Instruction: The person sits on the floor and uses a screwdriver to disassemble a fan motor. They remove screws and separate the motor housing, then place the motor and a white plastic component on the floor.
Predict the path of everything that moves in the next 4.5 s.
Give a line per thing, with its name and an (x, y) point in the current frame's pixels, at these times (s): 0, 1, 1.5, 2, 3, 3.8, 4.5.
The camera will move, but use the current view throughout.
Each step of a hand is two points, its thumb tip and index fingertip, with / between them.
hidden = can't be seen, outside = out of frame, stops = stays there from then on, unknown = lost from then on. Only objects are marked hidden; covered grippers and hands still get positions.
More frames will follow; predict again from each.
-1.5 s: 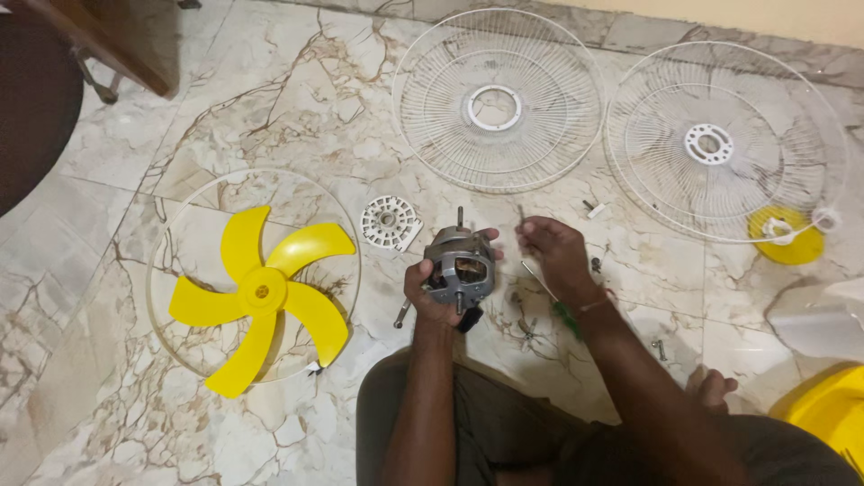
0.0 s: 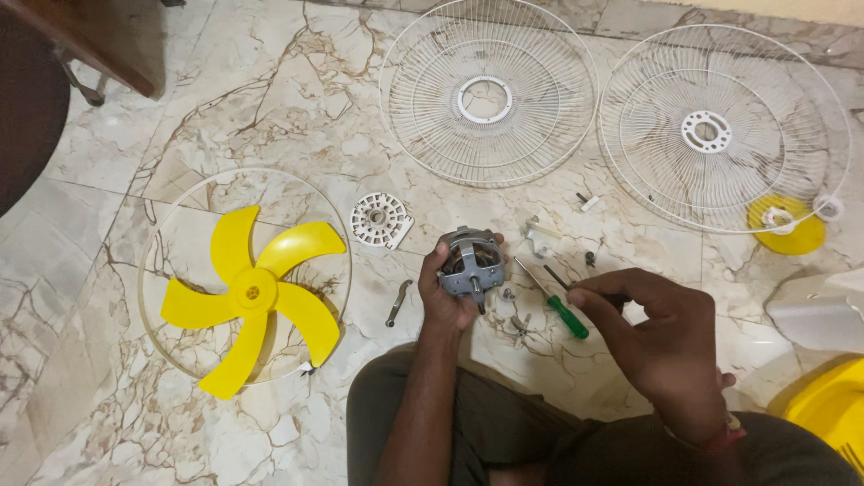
grey metal fan motor: (470, 262) (484, 272) (488, 274) (493, 275) (479, 269) (497, 275) (498, 276)
long metal screw: (555, 277) (549, 261) (526, 258) (521, 261) hidden hidden hidden
left hand: (440, 245)/(474, 230) (461, 247)/(480, 243) (467, 250)/(480, 248) (471, 249)/(484, 250) (451, 241)/(482, 241) (475, 247)/(497, 251) (476, 250)/(494, 254)
right hand: (577, 297)/(577, 287) (569, 272)/(572, 264) (538, 265)/(544, 260) (530, 269)/(536, 263) (552, 302)/(570, 291) (523, 266)/(519, 253) (530, 267)/(519, 253)

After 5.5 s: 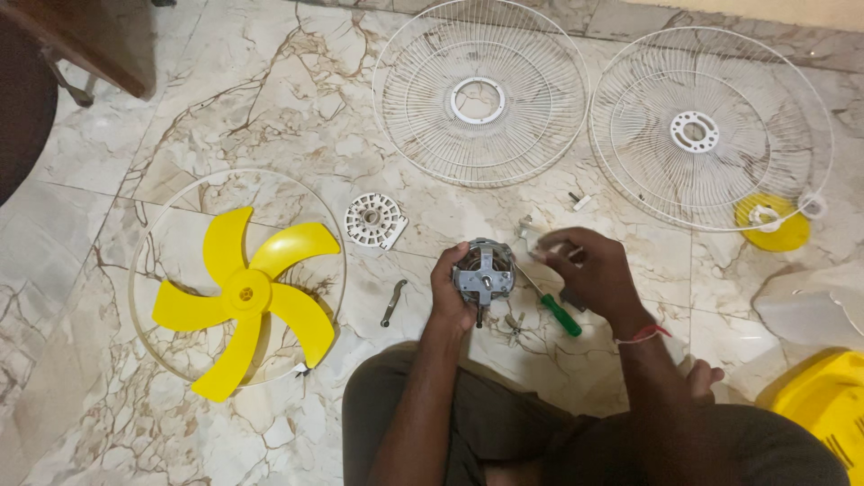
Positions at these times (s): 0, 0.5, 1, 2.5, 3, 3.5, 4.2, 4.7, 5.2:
green-handled screwdriver: (547, 298) (543, 297) (599, 215) hidden hidden (568, 310) hidden hidden hidden
left hand: (461, 245)/(490, 247) (449, 240)/(468, 242) (445, 240)/(482, 239) (453, 241)/(471, 246) stops
right hand: (537, 262)/(538, 250) (560, 305)/(568, 299) (633, 227)/(617, 220) (585, 275)/(616, 254) (588, 276)/(607, 262) (589, 276)/(606, 262) (568, 281)/(583, 260) (571, 277)/(588, 256) (572, 269)/(616, 250)

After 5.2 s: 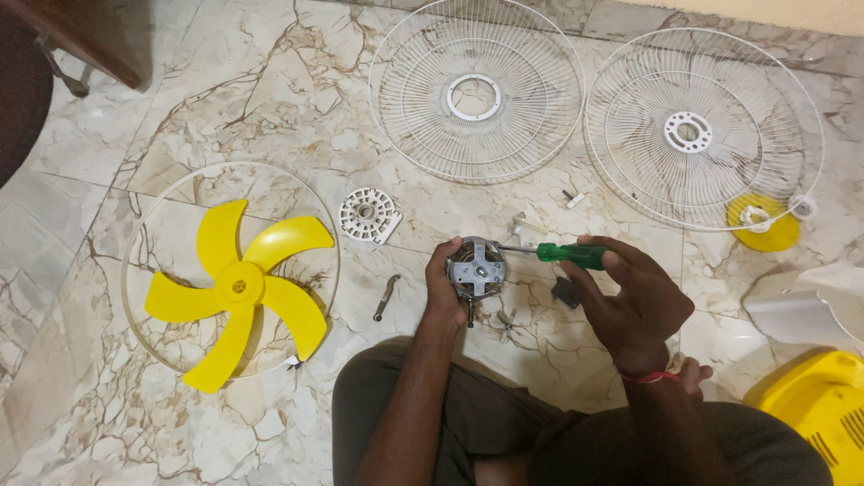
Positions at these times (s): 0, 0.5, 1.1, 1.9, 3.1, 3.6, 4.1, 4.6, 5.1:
grey metal fan motor: (475, 267) (480, 269) (480, 269) (481, 269) (483, 272) (483, 273) (451, 249) (418, 238) (421, 242)
green-handled screwdriver: (545, 251) (545, 259) (547, 254) (544, 254) (536, 260) (535, 259) (533, 233) (528, 217) (528, 225)
left hand: (454, 240)/(473, 244) (456, 241)/(479, 245) (458, 241)/(477, 246) (461, 241)/(477, 247) (462, 243)/(474, 249) (462, 244)/(474, 249) (425, 244)/(434, 226) (437, 263)/(394, 216) (438, 266)/(401, 220)
right hand: (565, 264)/(608, 245) (561, 272)/(596, 249) (564, 272)/(608, 250) (559, 271)/(592, 252) (556, 280)/(567, 272) (578, 269)/(567, 270) (582, 252)/(607, 243) (584, 238)/(597, 213) (592, 231)/(587, 214)

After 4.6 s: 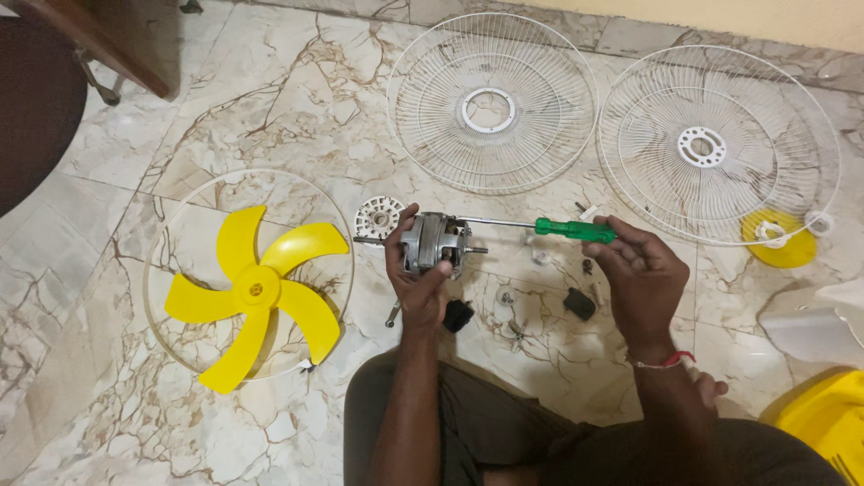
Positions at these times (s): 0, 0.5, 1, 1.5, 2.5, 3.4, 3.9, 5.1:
grey metal fan motor: (433, 243) (436, 247) (487, 258) (498, 263) (499, 268) (492, 265) (490, 262) (488, 260)
green-handled screwdriver: (541, 225) (541, 233) (583, 228) (601, 251) (596, 257) (590, 256) (586, 254) (582, 259)
left hand: (451, 268)/(411, 221) (452, 270)/(417, 225) (488, 260)/(474, 228) (503, 265)/(490, 231) (505, 273)/(489, 238) (503, 272)/(485, 236) stops
right hand: (596, 247)/(610, 222) (605, 240)/(600, 223) (636, 234)/(636, 205) (659, 257)/(655, 247) (632, 261)/(633, 248) (627, 262)/(623, 255) (616, 269)/(623, 255) (616, 263)/(613, 263)

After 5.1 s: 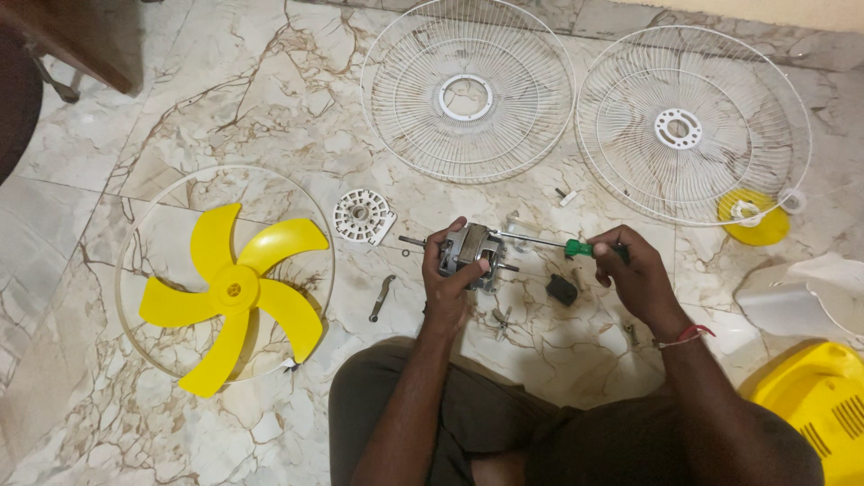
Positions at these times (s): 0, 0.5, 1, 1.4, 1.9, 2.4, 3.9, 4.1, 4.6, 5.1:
right hand: (596, 248)/(593, 248) (592, 257)/(593, 248) (586, 264)/(599, 240) (590, 253)/(592, 251) (587, 262)/(595, 240) (591, 250)/(586, 251) (586, 258)/(591, 246) stops

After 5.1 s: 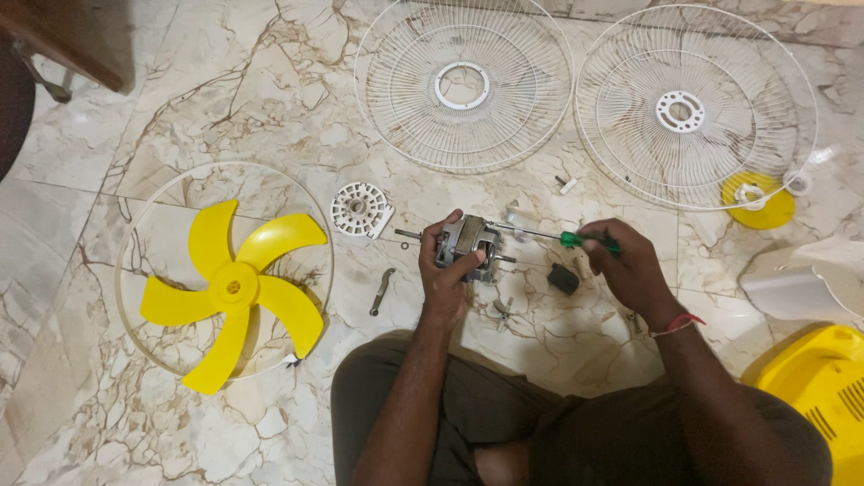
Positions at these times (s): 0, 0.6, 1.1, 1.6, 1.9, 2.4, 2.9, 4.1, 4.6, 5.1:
right hand: (583, 245)/(583, 238) (586, 243)/(581, 238) (579, 255)/(586, 238) (589, 241)/(582, 240) (576, 261)/(590, 230) (589, 242)/(594, 236) (582, 251)/(596, 230) (587, 245)/(592, 238) (580, 257)/(589, 238) (585, 246)/(588, 236)

